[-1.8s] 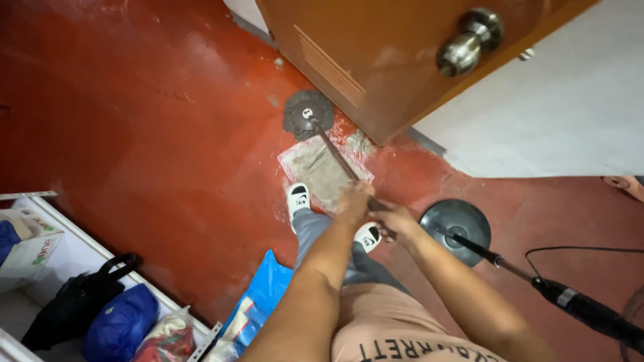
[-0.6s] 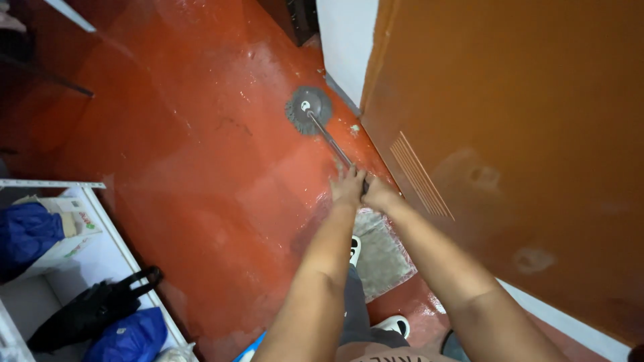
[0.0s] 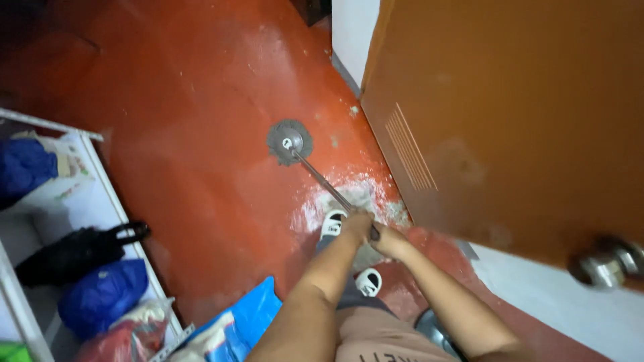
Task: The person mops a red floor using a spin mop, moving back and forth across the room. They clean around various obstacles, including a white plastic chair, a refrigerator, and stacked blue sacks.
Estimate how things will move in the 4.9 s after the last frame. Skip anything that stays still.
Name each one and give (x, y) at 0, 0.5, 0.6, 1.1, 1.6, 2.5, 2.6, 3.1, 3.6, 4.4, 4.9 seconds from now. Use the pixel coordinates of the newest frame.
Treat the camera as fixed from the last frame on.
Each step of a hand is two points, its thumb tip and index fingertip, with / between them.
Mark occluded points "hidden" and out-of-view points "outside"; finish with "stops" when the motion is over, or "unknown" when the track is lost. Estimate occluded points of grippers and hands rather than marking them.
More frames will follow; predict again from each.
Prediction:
spin mop with round gray head and brown handle: (313, 172) (337, 235) (336, 235) (296, 191) (251, 128) outside outside outside outside outside outside
left hand: (367, 237)/(373, 226) (393, 310)/(394, 298) (391, 304)/(394, 296) (336, 241)/(340, 241) (277, 185)/(287, 176) (240, 41)/(248, 36) (234, 31)/(240, 25) outside outside outside outside
right hand: (368, 244)/(369, 226) (393, 321)/(393, 292) (395, 318)/(394, 292) (338, 267)/(341, 246) (280, 197)/(289, 183) (241, 42)/(251, 35) (236, 30)/(243, 25) outside outside outside outside

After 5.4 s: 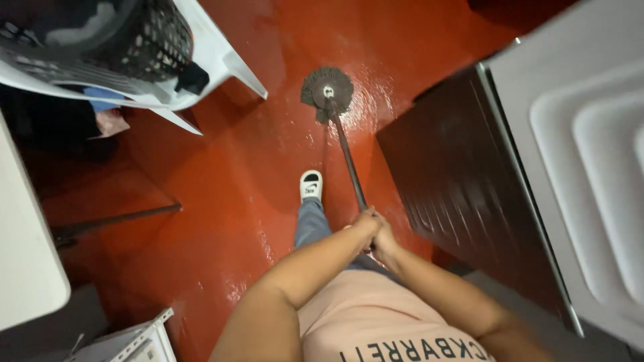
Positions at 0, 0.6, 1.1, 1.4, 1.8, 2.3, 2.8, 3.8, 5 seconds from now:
spin mop with round gray head and brown handle: (344, 146) (367, 184) (340, 112) (312, 51) (302, 2) outside outside outside outside
left hand: (371, 220)/(367, 209) (410, 261)/(397, 243) (380, 181)/(372, 169) (346, 113)/(341, 106) (332, 62)/(329, 60) outside outside outside outside
right hand: (364, 215)/(362, 218) (398, 255)/(397, 252) (361, 187)/(361, 176) (326, 126)/(327, 120) (312, 66)/(314, 66) outside/(307, 6) outside outside outside

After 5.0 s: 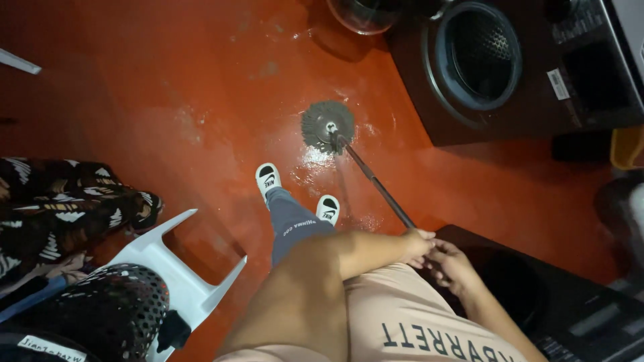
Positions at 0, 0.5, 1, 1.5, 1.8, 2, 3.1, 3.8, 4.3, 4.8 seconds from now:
spin mop with round gray head and brown handle: (365, 169) (332, 125) (256, 52) outside outside outside (261, 76) (214, 46) outside (96, 14)
left hand: (436, 241)/(433, 231) (387, 185)/(377, 174) (302, 99)/(294, 91) (222, 11)/(220, 2) (227, 25)/(230, 15) (268, 43)/(263, 47) (330, 113)/(333, 91) (288, 67)/(295, 66) (181, 18)/(186, 14) (161, 9)/(179, 24)
right hand: (425, 248)/(426, 241) (372, 187)/(371, 185) (294, 113)/(293, 114) (223, 22)/(222, 25) (210, 26)/(212, 22) (261, 52)/(262, 48) (340, 118)/(334, 107) (299, 82)/(298, 73) (173, 30)/(181, 21) (183, 48)/(186, 44)

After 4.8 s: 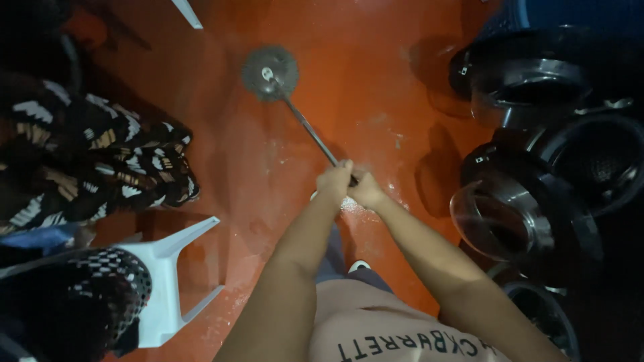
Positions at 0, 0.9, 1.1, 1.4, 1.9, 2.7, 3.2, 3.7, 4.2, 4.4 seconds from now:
spin mop with round gray head and brown handle: (299, 117) (375, 288) (373, 283) (344, 263) (279, 223) (352, 290) (421, 347) (386, 275) (343, 269) (343, 304)
left hand: (349, 160)/(349, 165) outside/(450, 343) (425, 351)/(430, 340) (402, 314)/(403, 307) (329, 267)/(335, 248) (414, 359)/(428, 331) outside (403, 320)/(396, 313) (377, 326)/(375, 310) outside/(397, 340)
right hand: (337, 186)/(340, 177) outside/(445, 358) outside/(433, 348) (416, 350)/(408, 316) (335, 297)/(339, 282) outside outside outside/(407, 338) outside/(381, 344) outside

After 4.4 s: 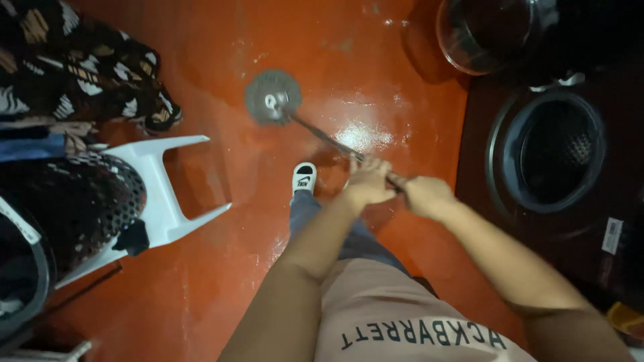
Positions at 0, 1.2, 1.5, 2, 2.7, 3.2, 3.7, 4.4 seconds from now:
spin mop with round gray head and brown handle: (317, 132) (278, 178) (325, 158) (353, 150) (254, 143) (223, 174) (267, 201) (318, 279)
left hand: (396, 191)/(389, 170) (361, 190)/(356, 177) (414, 177)/(418, 158) (431, 211)/(432, 201) (297, 201)/(301, 191) (271, 204)/(272, 206) (303, 250)/(304, 247) (298, 344)/(308, 336)
right hand: (401, 195)/(396, 183) (375, 203)/(380, 198) (431, 184)/(424, 176) (448, 225)/(441, 202) (298, 218)/(300, 215) (261, 245)/(256, 223) (294, 301)/(298, 277) outside

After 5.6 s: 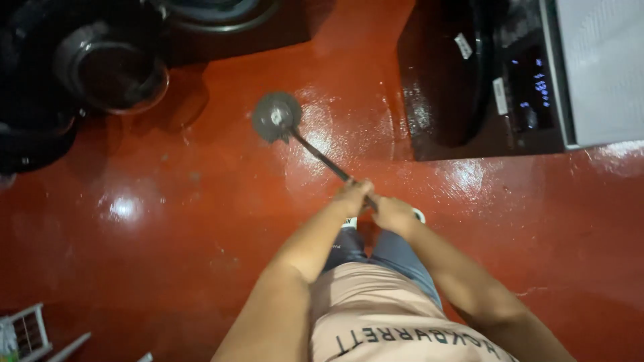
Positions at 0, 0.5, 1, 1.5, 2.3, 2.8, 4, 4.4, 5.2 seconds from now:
spin mop with round gray head and brown handle: (311, 149) (341, 188) (350, 180) (359, 177) (406, 202) (440, 250) (390, 262) (518, 292) (540, 310)
left hand: (366, 210)/(371, 190) (393, 242)/(396, 230) (389, 235)/(393, 220) (398, 229)/(405, 209) (473, 245)/(470, 231) (520, 300)/(525, 285) (446, 292)/(442, 278) (591, 338)/(589, 325) (602, 343)/(600, 336)
right hand: (374, 214)/(370, 196) (402, 250)/(402, 237) (397, 246)/(395, 229) (413, 247)/(405, 221) (502, 268)/(485, 239) (568, 331)/(544, 299) (480, 321)/(470, 300) outside/(624, 348) outside/(632, 359)

